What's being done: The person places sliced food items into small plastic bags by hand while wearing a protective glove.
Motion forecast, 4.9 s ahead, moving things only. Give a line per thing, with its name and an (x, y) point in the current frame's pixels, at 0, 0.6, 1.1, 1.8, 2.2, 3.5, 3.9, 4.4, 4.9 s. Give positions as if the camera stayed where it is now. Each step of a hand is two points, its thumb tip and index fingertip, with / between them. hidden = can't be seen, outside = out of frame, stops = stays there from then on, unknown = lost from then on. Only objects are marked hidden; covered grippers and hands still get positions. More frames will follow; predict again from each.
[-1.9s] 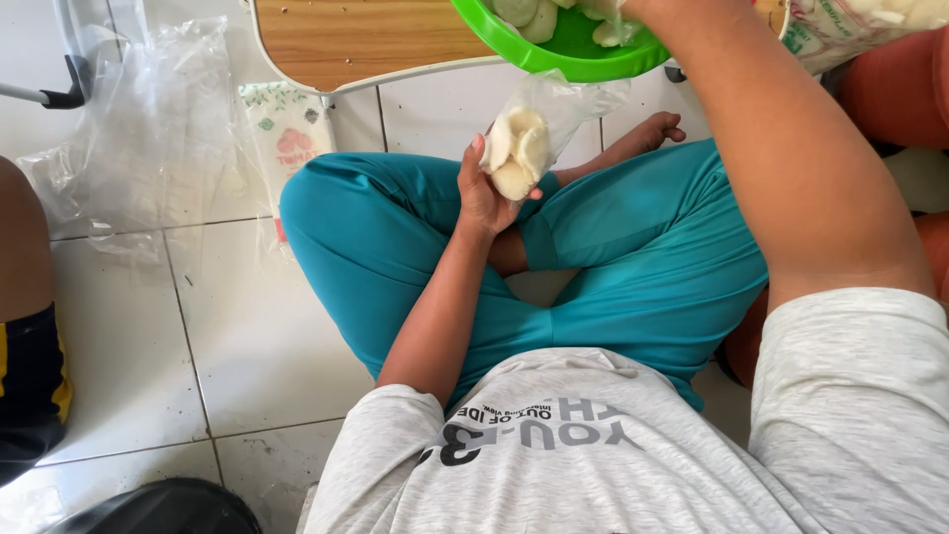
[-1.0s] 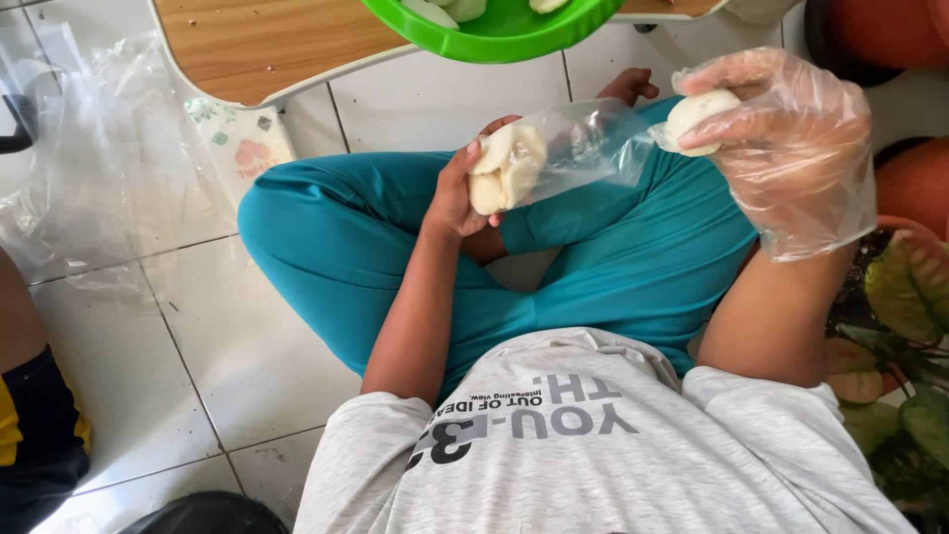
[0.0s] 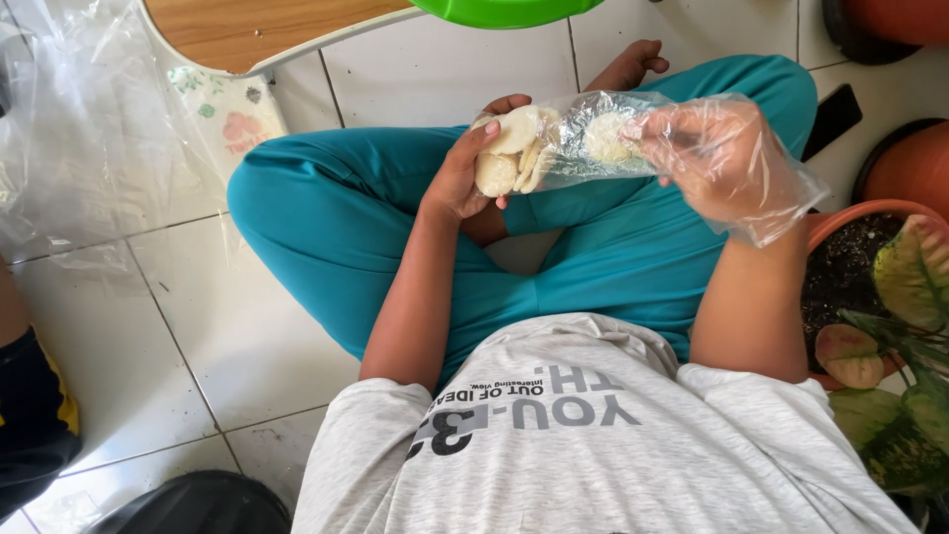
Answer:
small clear plastic bag of white slices: (549, 145) (532, 151) (528, 153) (529, 141) (532, 142) (527, 135) (525, 131) (519, 130) (517, 122)
round white food slice: (611, 138) (567, 154) (557, 162) (552, 141) (555, 142) hidden hidden hidden hidden
left hand: (495, 123)/(525, 99) (488, 120)/(522, 97) (485, 120)/(522, 96) (501, 135)/(518, 91) (509, 146)/(526, 96) (500, 121)/(520, 99) (491, 115)/(514, 93) (495, 118)/(504, 86) (510, 129)/(495, 82)
right hand: (654, 159)/(633, 140) (592, 171)/(587, 135) (587, 167)/(581, 148) (570, 147)/(574, 125) (575, 123)/(575, 122) (564, 144)/(569, 119) (574, 129)/(574, 118) (555, 152)/(560, 117) (557, 134)/(568, 107)

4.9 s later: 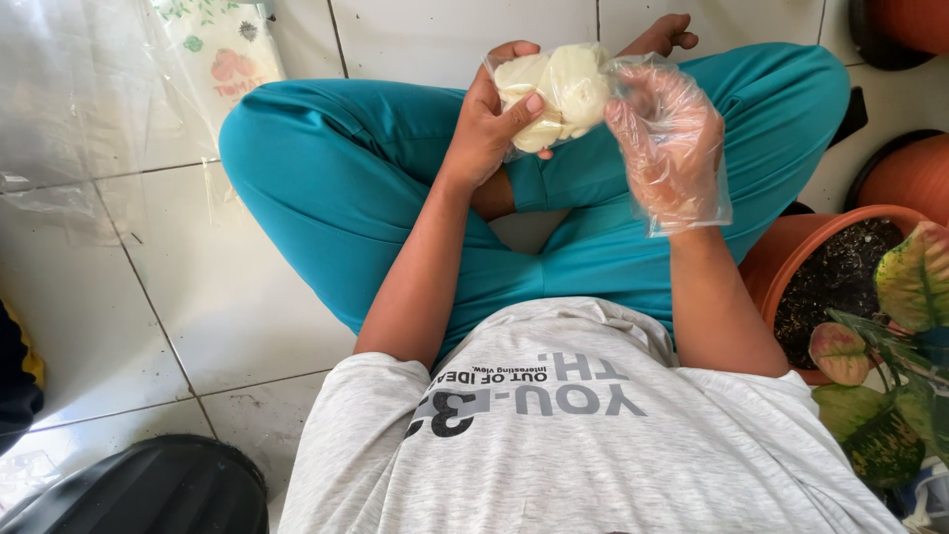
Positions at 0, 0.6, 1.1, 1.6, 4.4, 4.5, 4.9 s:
small clear plastic bag of white slices: (556, 95) (549, 101) (561, 95) (542, 100) (497, 89) (499, 86) (504, 84)
left hand: (544, 102)/(533, 48) (550, 110)/(520, 40) (524, 87)/(521, 41) (529, 89)/(513, 43) (489, 44)/(529, 52) (482, 45)/(521, 49) (475, 48)/(513, 49)
right hand: (603, 112)/(618, 83) (581, 130)/(591, 117) (616, 116)/(609, 106) (563, 138)/(567, 120) unknown

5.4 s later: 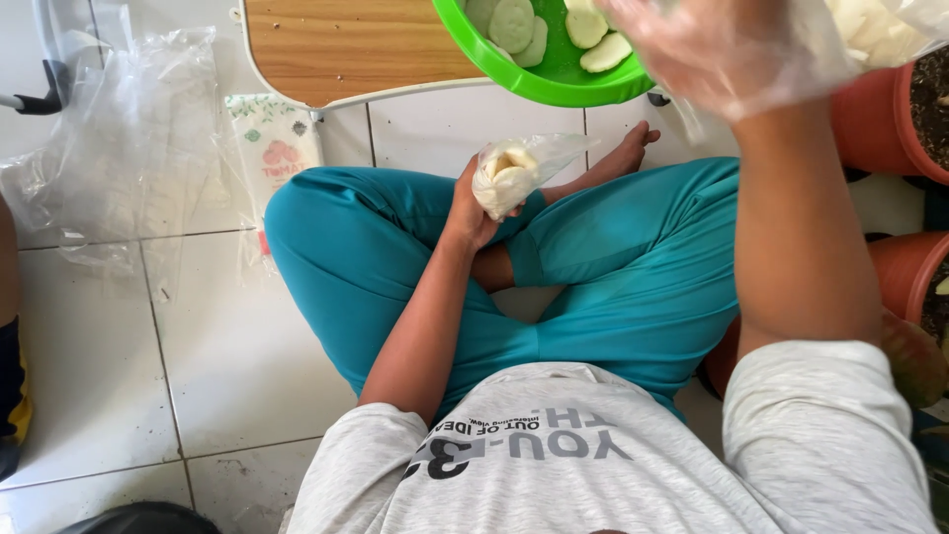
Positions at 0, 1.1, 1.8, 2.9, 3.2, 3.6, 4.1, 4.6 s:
small clear plastic bag of white slices: (510, 175) (558, 208) (563, 218) (554, 213) (555, 220) (565, 208) (553, 206) (553, 201)
thin white food slice: hidden (638, 217) (571, 230) hidden hidden hidden hidden hidden
left hand: (482, 151)/(508, 149) (522, 166)/(526, 162) (536, 174)/(561, 188) (538, 170)/(554, 212) (540, 169)/(559, 207) (534, 172)/(563, 172) (521, 172)/(555, 157) (523, 163)/(562, 176)
right hand: outside (655, 220)/(663, 207) (655, 234)/(618, 229) (582, 236)/(580, 189) (561, 229)/(570, 181) (584, 214)/(607, 187) (559, 230)/(580, 190) (571, 237)/(574, 199)

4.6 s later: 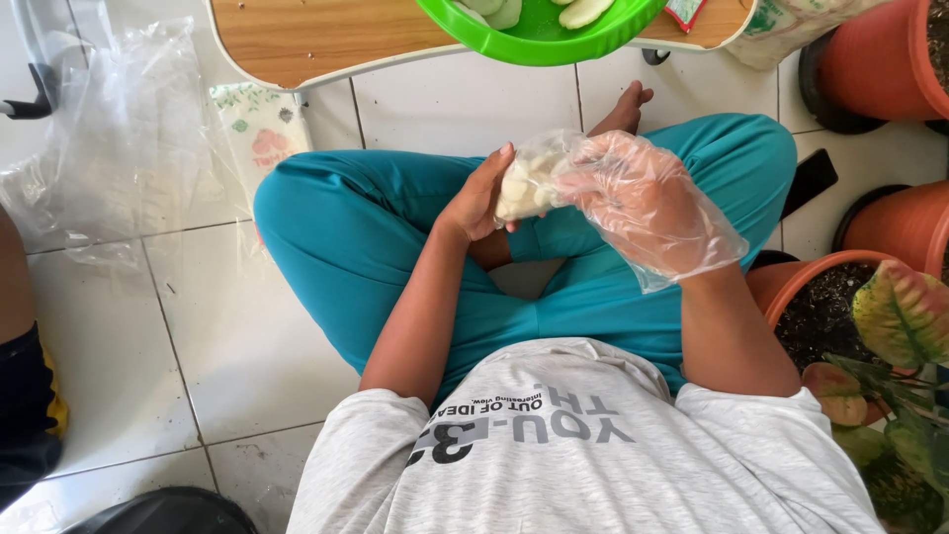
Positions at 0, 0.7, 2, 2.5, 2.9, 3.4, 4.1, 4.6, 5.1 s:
small clear plastic bag of white slices: (537, 178) (535, 181) (481, 139) (486, 135) (514, 142) (527, 166) (516, 154) stops
round white food slice: hidden hidden hidden outside (638, 140) (622, 176) (540, 153) (556, 136) (546, 129)
left hand: (505, 139)/(549, 150) (492, 129)/(540, 148) (458, 113)/(501, 118) (458, 113)/(485, 105) (463, 128)/(483, 118) (484, 141)/(479, 125) (482, 133)/(475, 119) (491, 140)/(479, 121) (506, 159)/(492, 124)
right hand: (554, 216)/(555, 175) (563, 215)/(537, 177) outside outside (651, 159)/(670, 139) (649, 166)/(640, 177) (537, 228)/(554, 162) (570, 150)/(582, 138) (560, 144)/(566, 133)

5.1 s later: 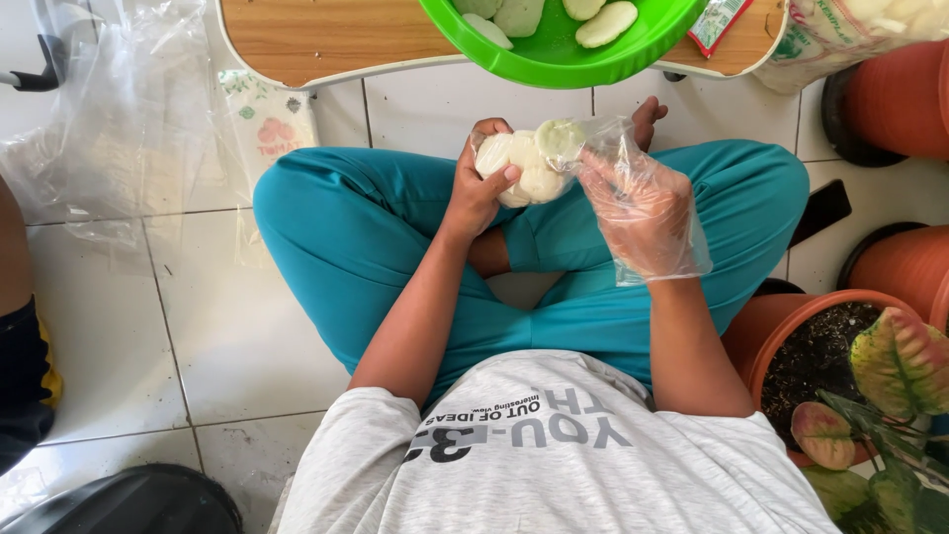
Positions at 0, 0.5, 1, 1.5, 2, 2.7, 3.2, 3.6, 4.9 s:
small clear plastic bag of white slices: (534, 162) (561, 154) (561, 194) (552, 204) (541, 210) (526, 213) (556, 165) (554, 171) (551, 163)
left hand: (516, 167)/(504, 130) (498, 151)/(507, 120) (527, 186)/(540, 138) (547, 239)/(568, 171) (549, 237)/(560, 189) (534, 175)/(542, 192) (566, 243)/(556, 133) (563, 222)/(553, 140) (551, 217)/(553, 140)
right hand: (573, 157)/(579, 147) (627, 159)/(635, 146) (626, 212)/(597, 190) (588, 234)/(577, 183) (571, 190)/(574, 167) (573, 188)/(569, 171) (564, 156)/(587, 153) (584, 173)/(591, 139) unknown

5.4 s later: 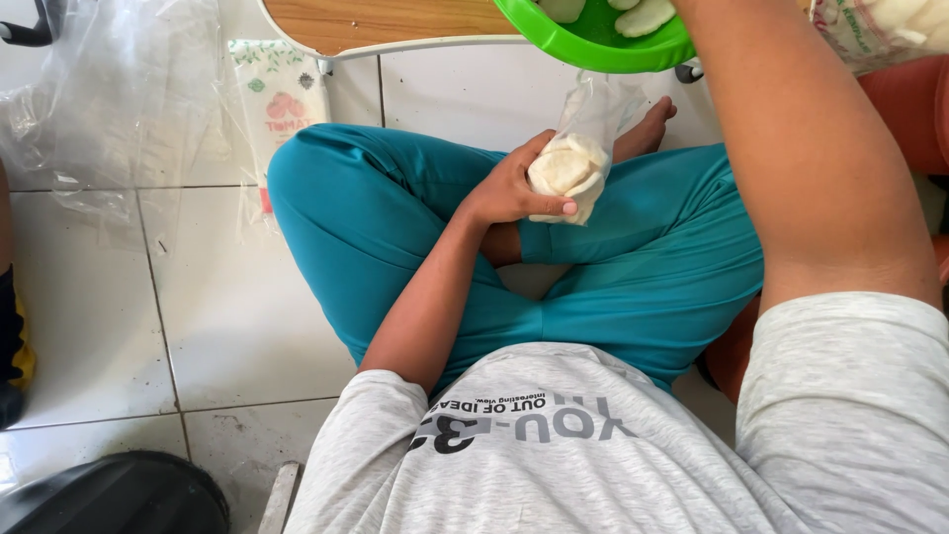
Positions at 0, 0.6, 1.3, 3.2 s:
small clear plastic bag of white slices: (575, 160) (591, 178) (602, 203) (574, 169)
scalloped white food slice: hidden (720, 79) (601, 192) hidden
left hand: (575, 211)/(579, 154) (578, 233)/(587, 181) (583, 251)/(594, 201) (578, 209)/(570, 143)

